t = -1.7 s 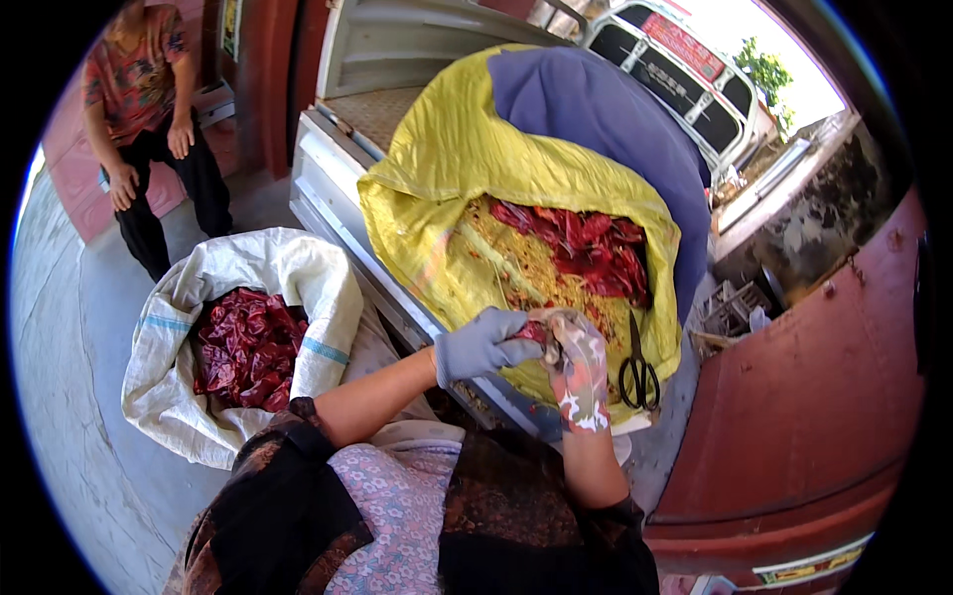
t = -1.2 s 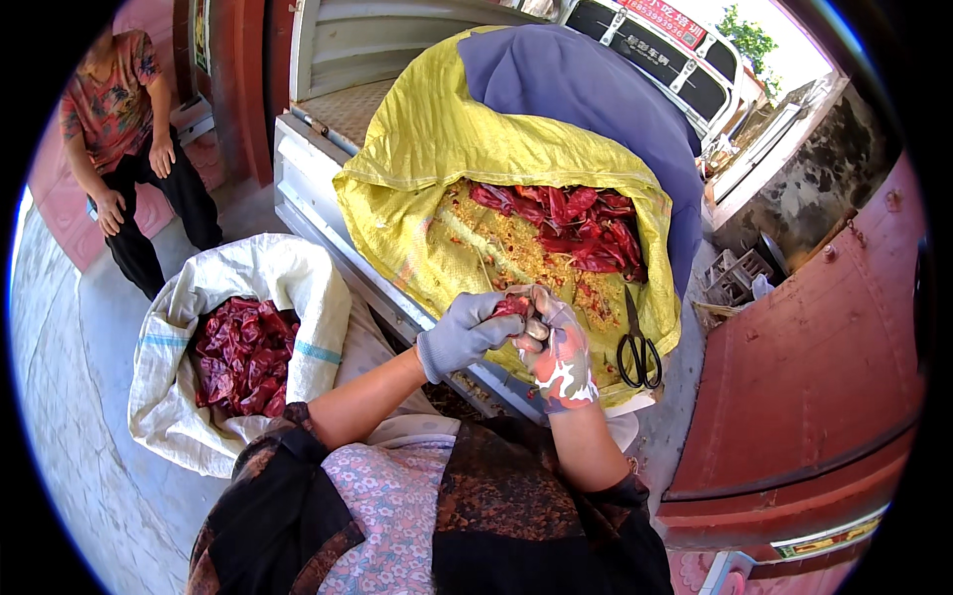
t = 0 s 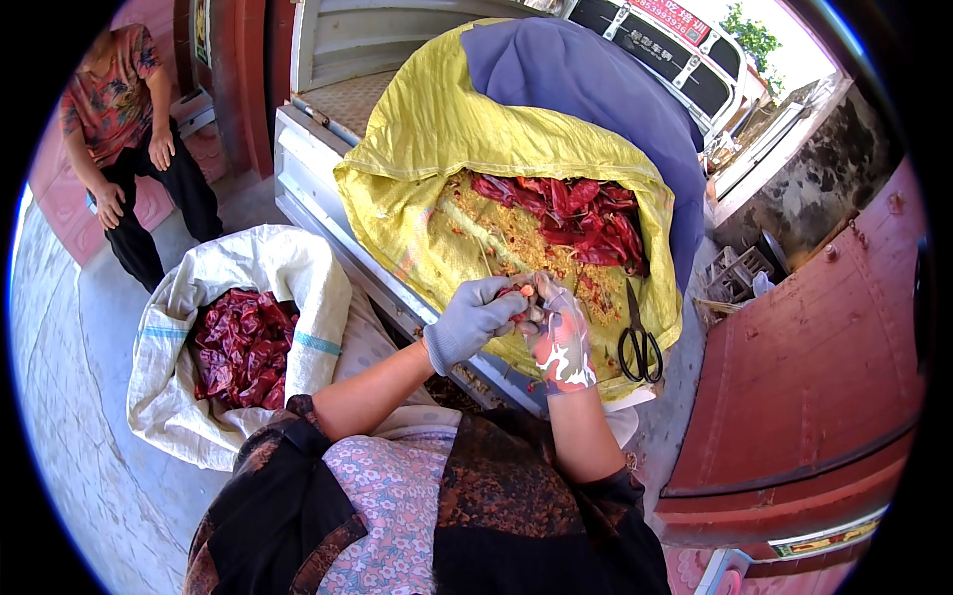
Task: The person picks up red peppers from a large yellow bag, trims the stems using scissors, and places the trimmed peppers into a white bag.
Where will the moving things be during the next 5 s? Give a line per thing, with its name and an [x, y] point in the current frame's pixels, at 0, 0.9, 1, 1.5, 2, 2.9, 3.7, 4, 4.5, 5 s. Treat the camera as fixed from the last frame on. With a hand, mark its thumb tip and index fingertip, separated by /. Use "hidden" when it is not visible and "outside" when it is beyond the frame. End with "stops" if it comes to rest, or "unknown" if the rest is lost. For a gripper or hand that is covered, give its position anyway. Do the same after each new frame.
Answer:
dried red pepper: [514, 296] [288, 266] [234, 272] hidden hidden hidden hidden hidden hidden hidden
long dried red pepper: hidden hidden hidden hidden [600, 205] [495, 287] [490, 290] [495, 284] [498, 287] [471, 282]
left hand: [521, 300]/[525, 306] [286, 241]/[295, 250] [241, 264]/[246, 268] [292, 294]/[280, 274] [436, 286]/[429, 252] [515, 298]/[524, 303] [516, 286]/[522, 301] [524, 295]/[512, 317] [519, 295]/[519, 307] [488, 287]/[497, 297]
right hand: [544, 275]/[531, 280] [565, 274]/[562, 267] [572, 249]/[569, 242] [560, 231]/[561, 231] [596, 209]/[602, 202] [581, 254]/[575, 232] [526, 292]/[517, 267] [533, 285]/[532, 266] [538, 275]/[534, 274] [566, 256]/[551, 256]

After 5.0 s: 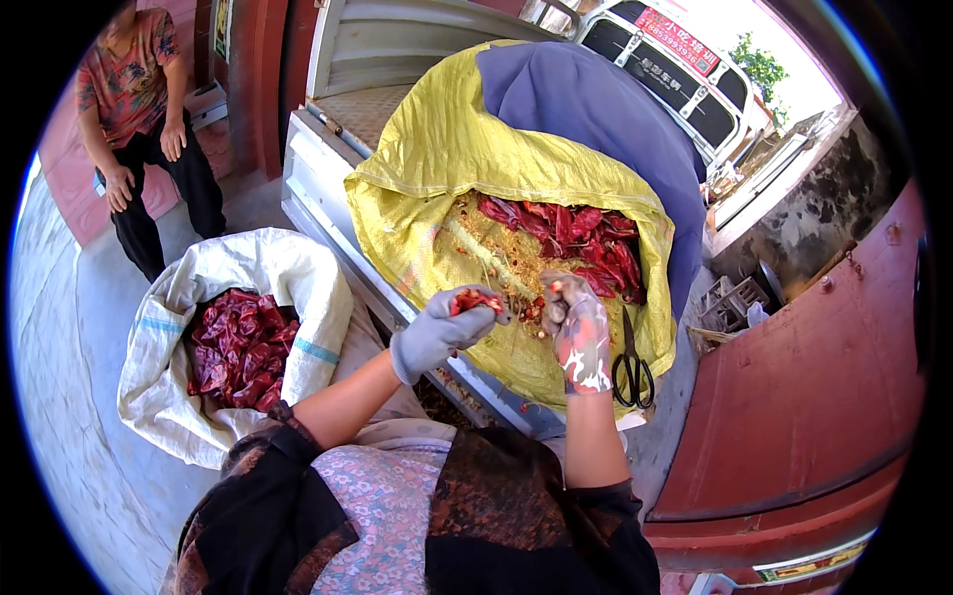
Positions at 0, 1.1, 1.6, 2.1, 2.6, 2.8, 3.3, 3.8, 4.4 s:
small bunch of dried red peppers: hidden [572, 234] [567, 271] [473, 318] [481, 302] [491, 298] [504, 310] [515, 312] [513, 317]
left hand: [489, 308]/[497, 318] [278, 313]/[262, 289] [443, 281]/[445, 254] [482, 288]/[502, 292] [508, 312]/[510, 299] [524, 315]/[520, 279] [529, 327]/[524, 294] [532, 333]/[530, 332] [528, 332]/[525, 343]
right hand: [566, 282]/[552, 280] [571, 244]/[571, 231] [570, 246]/[571, 238] [552, 291]/[541, 257] [564, 297]/[569, 267] [546, 300]/[550, 283] [515, 310]/[515, 306] [533, 309]/[538, 297] [530, 310]/[530, 312]

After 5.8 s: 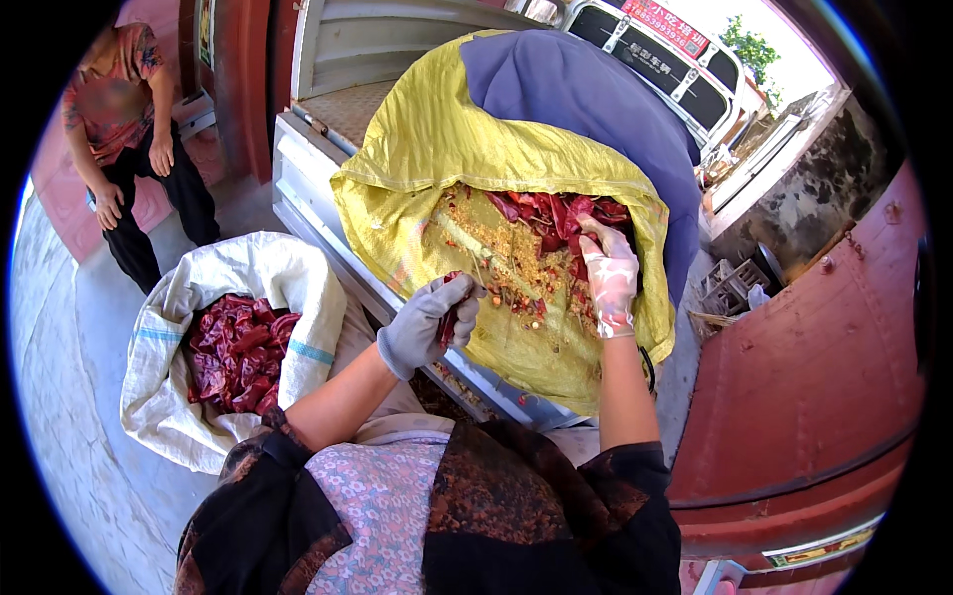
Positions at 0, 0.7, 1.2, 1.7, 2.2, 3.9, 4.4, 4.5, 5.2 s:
small bunch of dried red peppers: [448, 315] [500, 294] [496, 298] [493, 313] [498, 316] hidden hidden hidden hidden
bright red dried pepper: hidden hidden hidden hidden hidden [508, 299] [501, 313] [504, 311] [478, 293]
left hand: [463, 276]/[477, 300] [513, 300]/[519, 307] [512, 320]/[514, 300] [521, 332]/[523, 323] [519, 326]/[519, 326] [520, 320]/[529, 296] [509, 331]/[512, 337] [507, 326]/[502, 341] [471, 309]/[505, 306]
right hand: [582, 237]/[586, 220] [494, 341]/[488, 336] [533, 314]/[543, 298] [518, 305]/[518, 295] [552, 283]/[529, 285] [522, 299]/[520, 278] [513, 309]/[516, 301] [518, 303]/[519, 302] [572, 285]/[563, 276]

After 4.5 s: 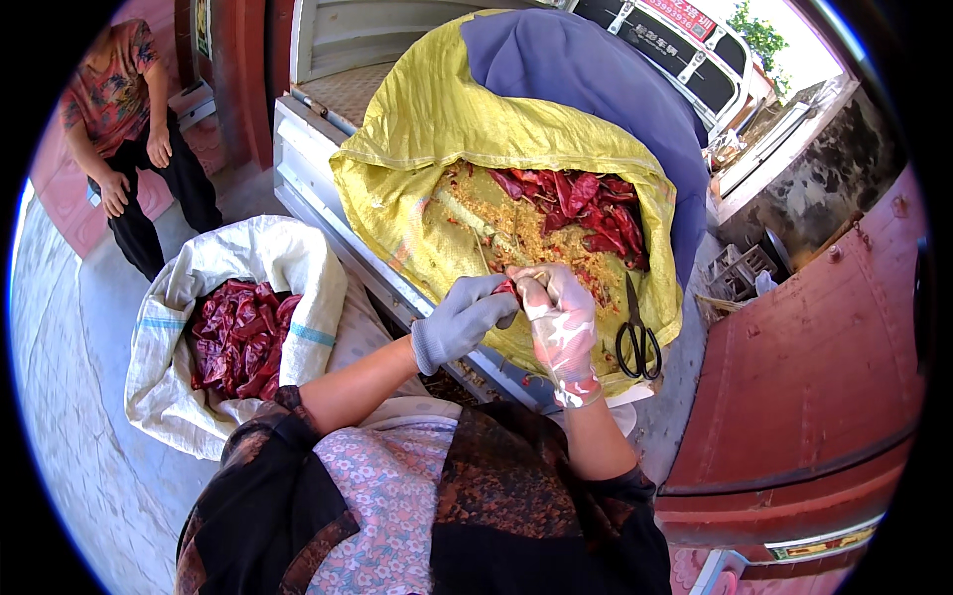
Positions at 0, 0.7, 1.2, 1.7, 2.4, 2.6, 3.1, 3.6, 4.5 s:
black-handled scissors: [636, 333] [636, 333] [636, 333] [637, 331] [504, 355] [494, 355] [476, 353] [461, 341] [465, 322]
bright red dried pepper: [505, 289] [477, 270] [480, 273] [478, 268] [476, 274] [476, 274] [473, 267] [467, 265] [466, 252]
left hand: [508, 304]/[503, 320] [470, 286]/[506, 284] [471, 289]/[509, 281] [464, 284]/[494, 260] [460, 287]/[493, 265] [463, 285]/[495, 262] [464, 278]/[488, 255] [462, 281]/[484, 255] [466, 264]/[479, 238]
right hand: [519, 280]/[519, 279] [575, 263]/[566, 254] [622, 304]/[625, 295] [645, 347]/[653, 335] [598, 374]/[519, 399] [592, 361]/[520, 383] [603, 351]/[518, 385] [600, 340]/[509, 371] [576, 328]/[478, 382]

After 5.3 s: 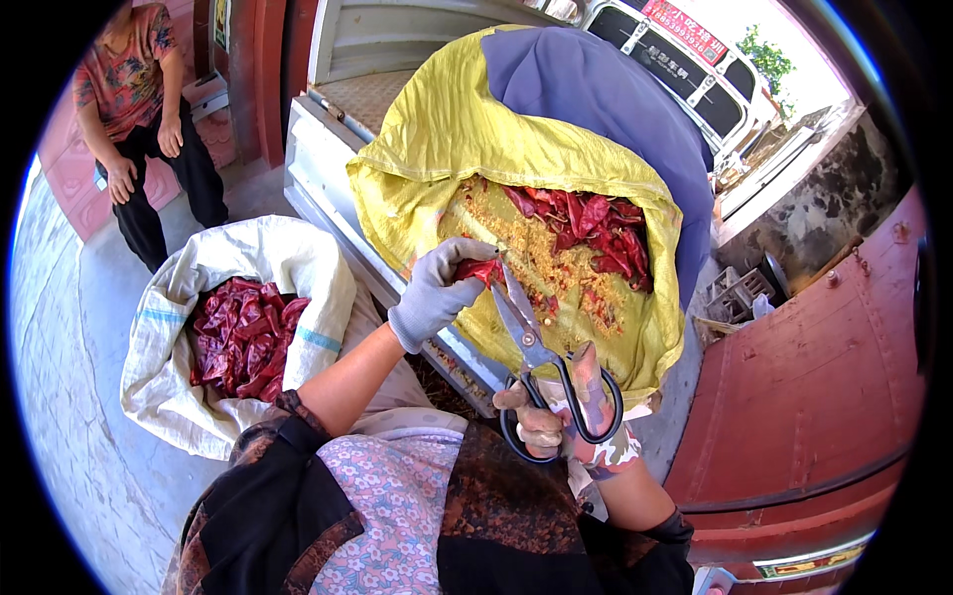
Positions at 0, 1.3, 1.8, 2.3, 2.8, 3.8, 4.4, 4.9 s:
black-handled scissors: [533, 350] [536, 352] [529, 342] [534, 344] [532, 344] [538, 351] [543, 354] [572, 325]
bright red dried pepper: [481, 272] [481, 268] [478, 272] [483, 273] [485, 275] [491, 294] [484, 285] [489, 283]
left hand: [482, 285]/[490, 253] [488, 283]/[487, 250] [481, 285]/[486, 255] [476, 293]/[500, 272] [484, 288]/[498, 292] [490, 304]/[484, 315] [482, 293]/[499, 303] [487, 282]/[501, 310]
right hand: [601, 346]/[492, 409] [599, 350]/[509, 395] [583, 339]/[494, 391] [594, 356]/[513, 394] [593, 363]/[523, 382] [593, 355]/[530, 406] [562, 385]/[534, 389] [560, 379]/[605, 347]

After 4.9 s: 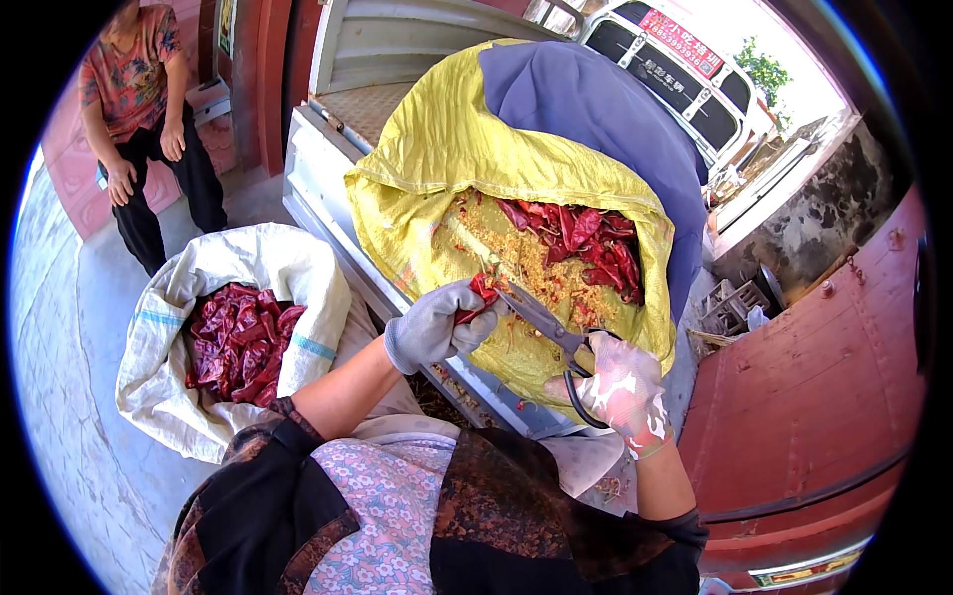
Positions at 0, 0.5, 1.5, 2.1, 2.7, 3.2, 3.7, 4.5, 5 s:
black-handled scissors: [561, 336] [552, 336] [547, 343] [554, 356] [596, 358] [623, 345] stops
bright red dried pepper: [479, 295] [474, 311] [481, 326] [481, 331] [466, 350] [482, 356] [467, 369] [445, 314] [480, 319]
dried red pepper: hidden hidden hidden hidden hidden hidden hidden [583, 242] [522, 317]
left hand: [478, 294]/[491, 321] [475, 306]/[494, 331] [477, 332]/[499, 346] [476, 336]/[499, 349] [456, 362]/[482, 364] [485, 357]/[504, 366] [471, 363]/[489, 380] [449, 329]/[465, 328] [493, 291]/[511, 317]
right hand: [549, 390]/[594, 358] [548, 379]/[588, 348] [524, 388]/[563, 351] [537, 388]/[567, 373] [589, 384]/[616, 376] [563, 352]/[566, 317] [519, 339]/[520, 328] [590, 238]/[591, 228] [528, 326]/[526, 318]

